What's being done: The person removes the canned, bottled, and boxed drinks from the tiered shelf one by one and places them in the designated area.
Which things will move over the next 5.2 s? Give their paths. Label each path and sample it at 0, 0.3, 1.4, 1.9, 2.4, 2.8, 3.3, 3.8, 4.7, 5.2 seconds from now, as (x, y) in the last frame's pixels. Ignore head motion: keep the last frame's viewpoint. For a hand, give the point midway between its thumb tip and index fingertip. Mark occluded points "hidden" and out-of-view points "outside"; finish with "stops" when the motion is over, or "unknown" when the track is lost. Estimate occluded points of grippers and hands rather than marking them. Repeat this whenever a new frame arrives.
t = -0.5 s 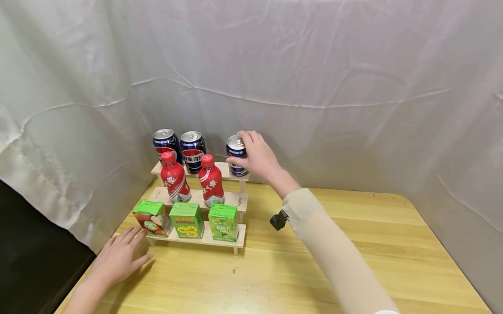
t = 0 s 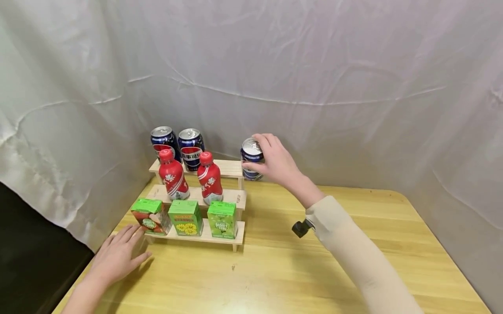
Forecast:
blue Pepsi can: (252, 159) (269, 164) (329, 183) (353, 192) (371, 203) (378, 204) (383, 206) (385, 206) stops
right hand: (249, 152) (266, 158) (326, 179) (353, 190) (371, 200) (379, 201) (384, 202) (386, 201) (391, 193) (386, 183)

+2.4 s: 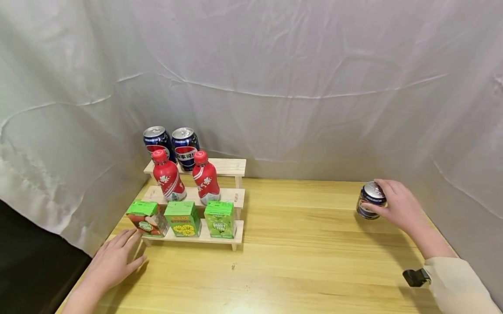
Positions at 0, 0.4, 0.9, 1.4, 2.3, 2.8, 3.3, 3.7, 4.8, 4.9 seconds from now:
blue Pepsi can: (371, 201) (378, 201) (384, 202) (386, 201) (389, 205) stops
right hand: (371, 194) (379, 195) (384, 195) (386, 194) (391, 186) (386, 176) (355, 163) (320, 162) (247, 157) (243, 156)

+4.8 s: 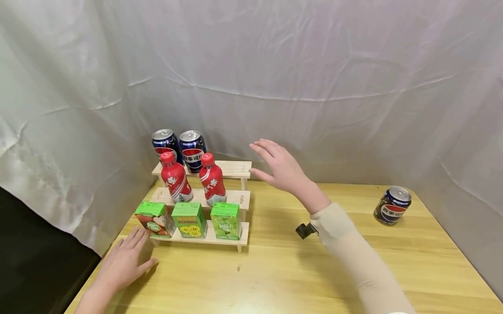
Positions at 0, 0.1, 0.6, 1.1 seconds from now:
right hand: (252, 159) (249, 158) (230, 150) (212, 132)

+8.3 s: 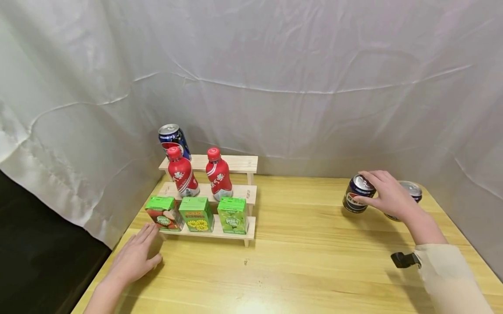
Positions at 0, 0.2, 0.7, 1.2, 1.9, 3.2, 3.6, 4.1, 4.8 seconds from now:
right hand: (358, 187) (360, 188) (362, 190) (363, 191) (364, 190) (349, 166) (326, 160) (294, 161) (248, 159)

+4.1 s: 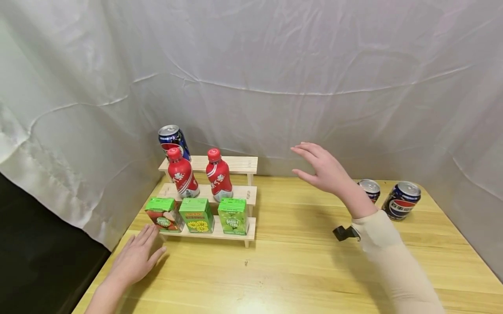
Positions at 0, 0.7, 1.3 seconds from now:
right hand: (294, 161) (248, 160) (218, 151)

